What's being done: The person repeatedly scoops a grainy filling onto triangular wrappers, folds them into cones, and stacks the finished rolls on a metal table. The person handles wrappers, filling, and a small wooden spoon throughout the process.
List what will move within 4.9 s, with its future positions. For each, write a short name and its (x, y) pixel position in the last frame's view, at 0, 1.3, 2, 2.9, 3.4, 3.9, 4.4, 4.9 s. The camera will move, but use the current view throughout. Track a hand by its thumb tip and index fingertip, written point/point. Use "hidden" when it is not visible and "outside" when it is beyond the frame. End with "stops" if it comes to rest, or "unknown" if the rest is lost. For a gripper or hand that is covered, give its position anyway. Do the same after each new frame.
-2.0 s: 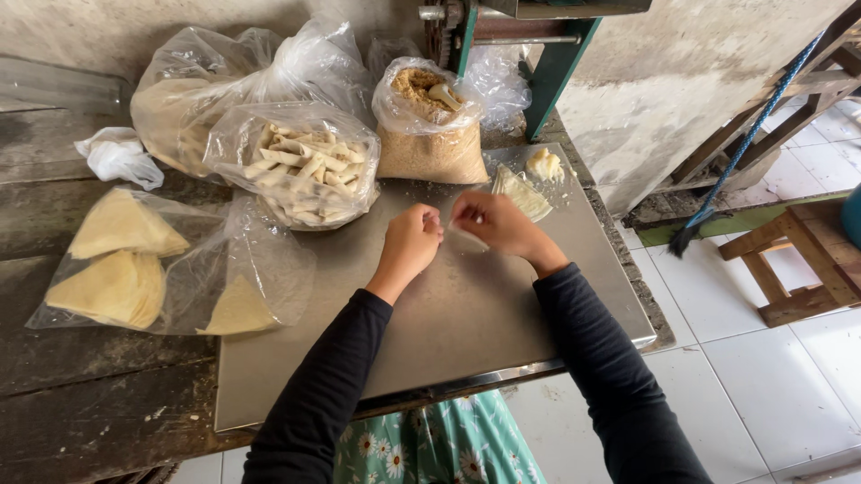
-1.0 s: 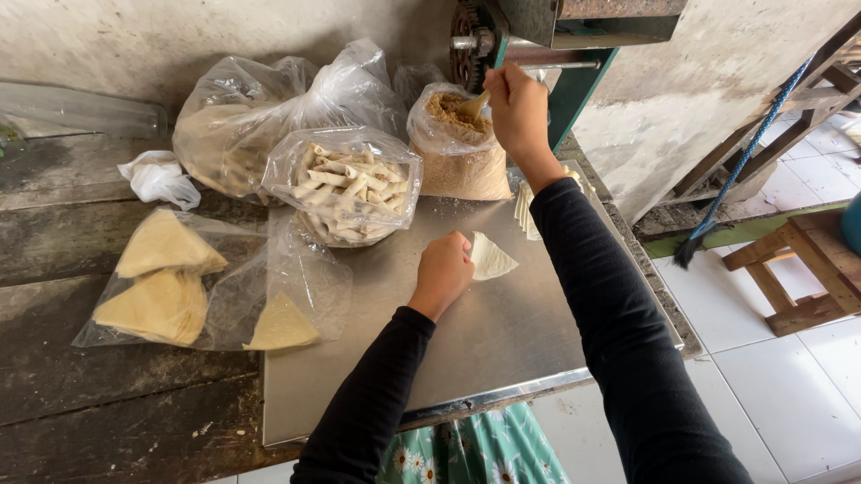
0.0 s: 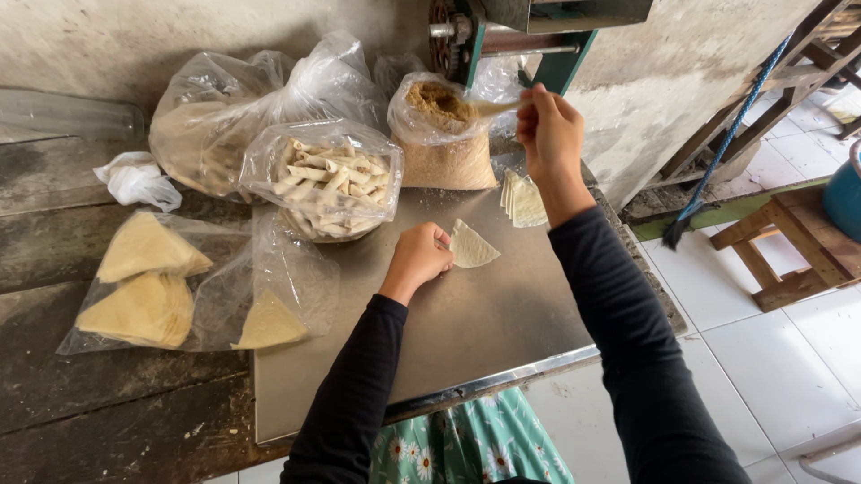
small wooden spoon: (495, 108) (496, 245) (451, 108) stops
right hand: (541, 89)/(525, 99) (531, 252)/(521, 246) (490, 143)/(494, 128) (494, 252)/(505, 248) (484, 241)/(488, 238) (479, 250)/(476, 238) (479, 249)/(479, 244) (475, 253)/(470, 248)

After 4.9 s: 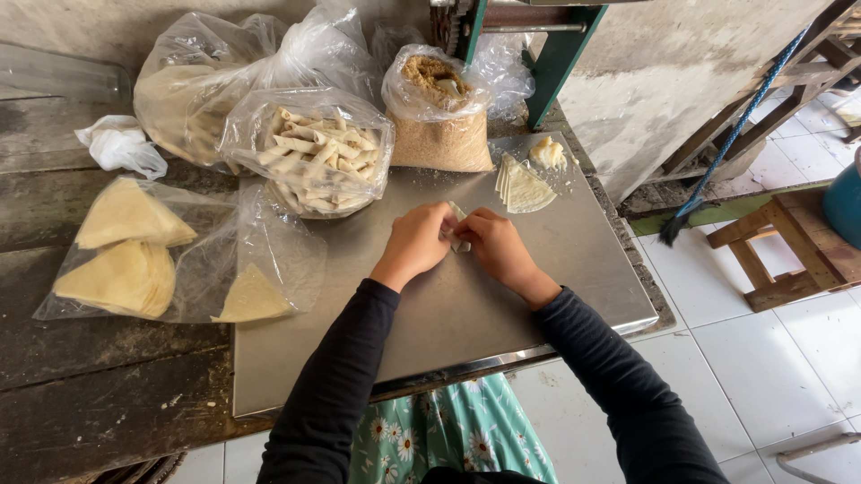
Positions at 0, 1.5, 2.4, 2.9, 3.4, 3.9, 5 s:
triangular pastry wrapper: (459, 229) (452, 212) (452, 220) (459, 225) (448, 187) (459, 200) hidden
left hand: (449, 236)/(450, 226) (447, 222)/(443, 224) (448, 217)/(443, 217) (451, 225)/(445, 225) (430, 182)/(429, 176) (464, 199)/(450, 198) (508, 207)/(513, 205)
right hand: (464, 236)/(459, 230) (458, 223)/(460, 217) (458, 218)/(464, 215) (466, 220)/(470, 218) (447, 182)/(461, 177) (503, 216)/(514, 198) (522, 202)/(528, 193)

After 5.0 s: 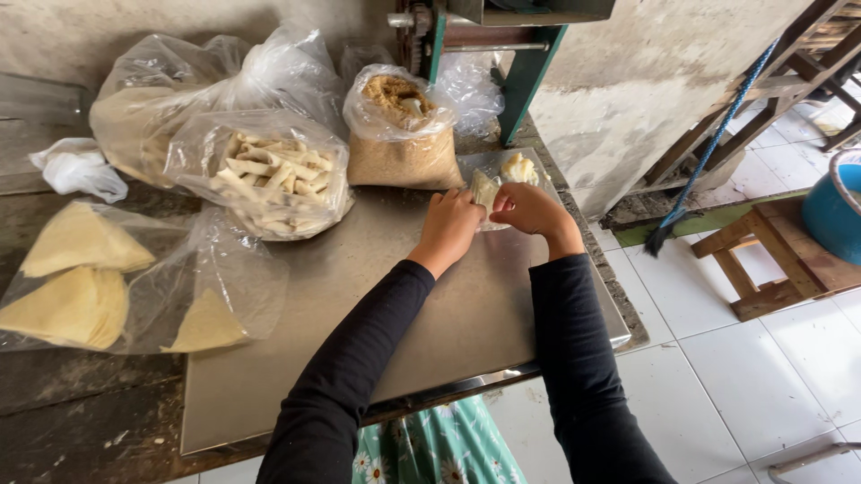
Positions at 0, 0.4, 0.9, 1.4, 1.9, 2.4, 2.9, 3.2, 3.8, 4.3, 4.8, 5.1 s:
small wooden spoon: (412, 105) (412, 105) (412, 105) (412, 105) (409, 93) (430, 84) (469, 154) (449, 227) (448, 249) (470, 206) (398, 100) (398, 100)
triangular pastry wrapper: (490, 202) (502, 192) (441, 210) (432, 241) stops
left hand: (475, 224)/(481, 222) (487, 207)/(486, 200) (412, 224)/(414, 220) (413, 249)/(395, 239) (405, 239)/(398, 240) (394, 243)/(395, 237) (395, 246)/(397, 241) (395, 248)/(396, 241) (399, 249)/(396, 239) (400, 240)/(400, 240) (408, 244)/(406, 239) (415, 250)/(410, 242)
right hand: (492, 219)/(498, 209) (510, 180)/(514, 177) (439, 204)/(439, 201) (437, 148)/(455, 116) (413, 75)/(410, 74) (462, 60)/(448, 62) (501, 139)/(487, 141) (483, 212)/(470, 215) (479, 255)/(464, 249) (510, 218)/(499, 212) (427, 137)/(432, 121) (446, 240)/(459, 233)

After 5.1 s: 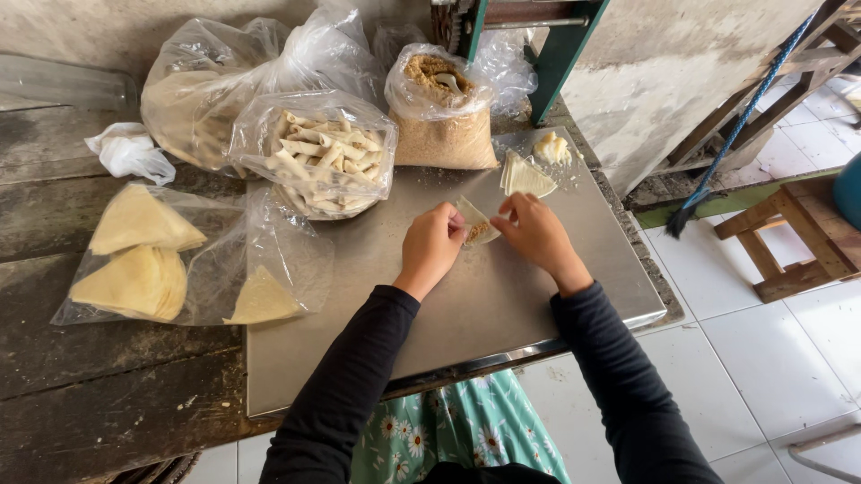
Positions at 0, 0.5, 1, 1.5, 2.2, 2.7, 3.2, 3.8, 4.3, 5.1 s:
triangular pastry wrapper: (476, 225) (478, 221) (472, 220) (469, 220) (466, 214) (465, 212) (470, 224) (469, 217) (467, 221) (509, 180)
left hand: (464, 229)/(459, 222) (467, 233)/(461, 228) (466, 232)/(463, 230) (464, 239)/(462, 230) (463, 218)/(457, 216) (464, 221)/(459, 224) (469, 225)/(458, 223) (467, 217)/(461, 214) (457, 216)/(448, 205) (507, 181)/(493, 183)
right hand: (494, 220)/(506, 213) (501, 229)/(508, 227) (483, 230)/(485, 218) (480, 235)/(470, 227) (469, 223)/(473, 218) (474, 224)/(478, 220) (479, 226)/(482, 218) (477, 218)/(478, 212) (471, 213)/(481, 204) (512, 202)/(519, 188)

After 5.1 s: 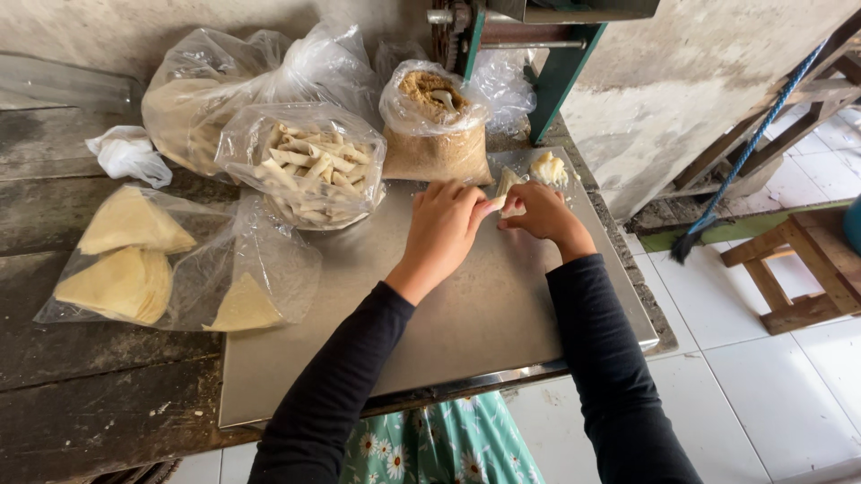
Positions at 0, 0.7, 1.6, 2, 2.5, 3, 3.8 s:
small wooden spoon: (443, 98) (443, 98) (435, 97) (433, 78) (442, 89) (456, 83) (458, 89)
triangular pastry wrapper: (495, 203) (294, 142) stops
triangular pastry wrapper: hidden (509, 190) (458, 238) stops
left hand: (490, 204)/(477, 205) (460, 216)/(463, 213) (441, 246)/(435, 223) (441, 245)/(433, 224) (440, 247)/(431, 226) stops
right hand: (502, 224)/(509, 210) (514, 166)/(513, 164) (445, 107)/(441, 91) (449, 43)/(439, 44) (449, 65)/(452, 71) (492, 62)/(481, 72) (484, 63)/(477, 75)

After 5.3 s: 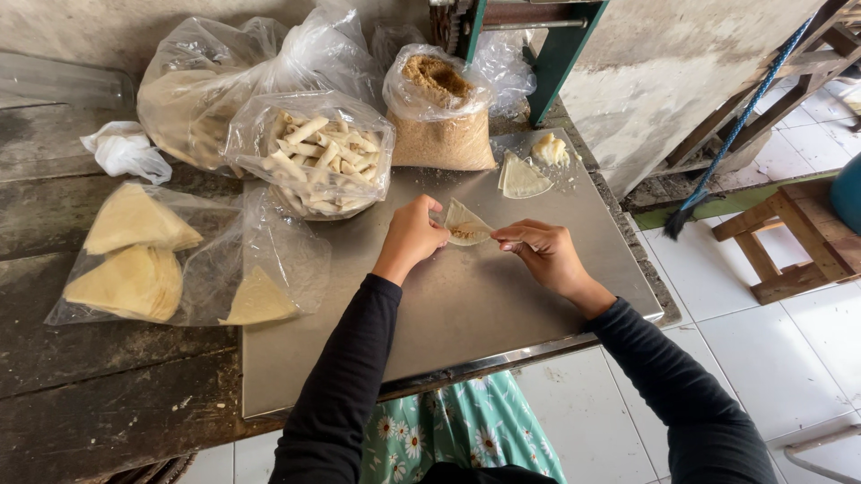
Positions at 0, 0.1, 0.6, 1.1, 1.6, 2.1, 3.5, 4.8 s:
small wooden spoon: (484, 233) (485, 233) (480, 234) (455, 76) hidden hidden hidden hidden
left hand: (440, 233)/(436, 209) (441, 233)/(436, 208) (442, 234)/(436, 209) (442, 223)/(439, 204) (456, 236)/(454, 226) (458, 225)/(450, 226) (461, 235)/(454, 231) (455, 223)/(445, 222)
right hand: (508, 243)/(496, 234) (511, 244)/(502, 233) (500, 242)/(491, 231) (485, 72)/(482, 58) (507, 157)/(512, 145) (483, 230)/(495, 220) (468, 245)/(463, 231) (460, 222)/(472, 217)

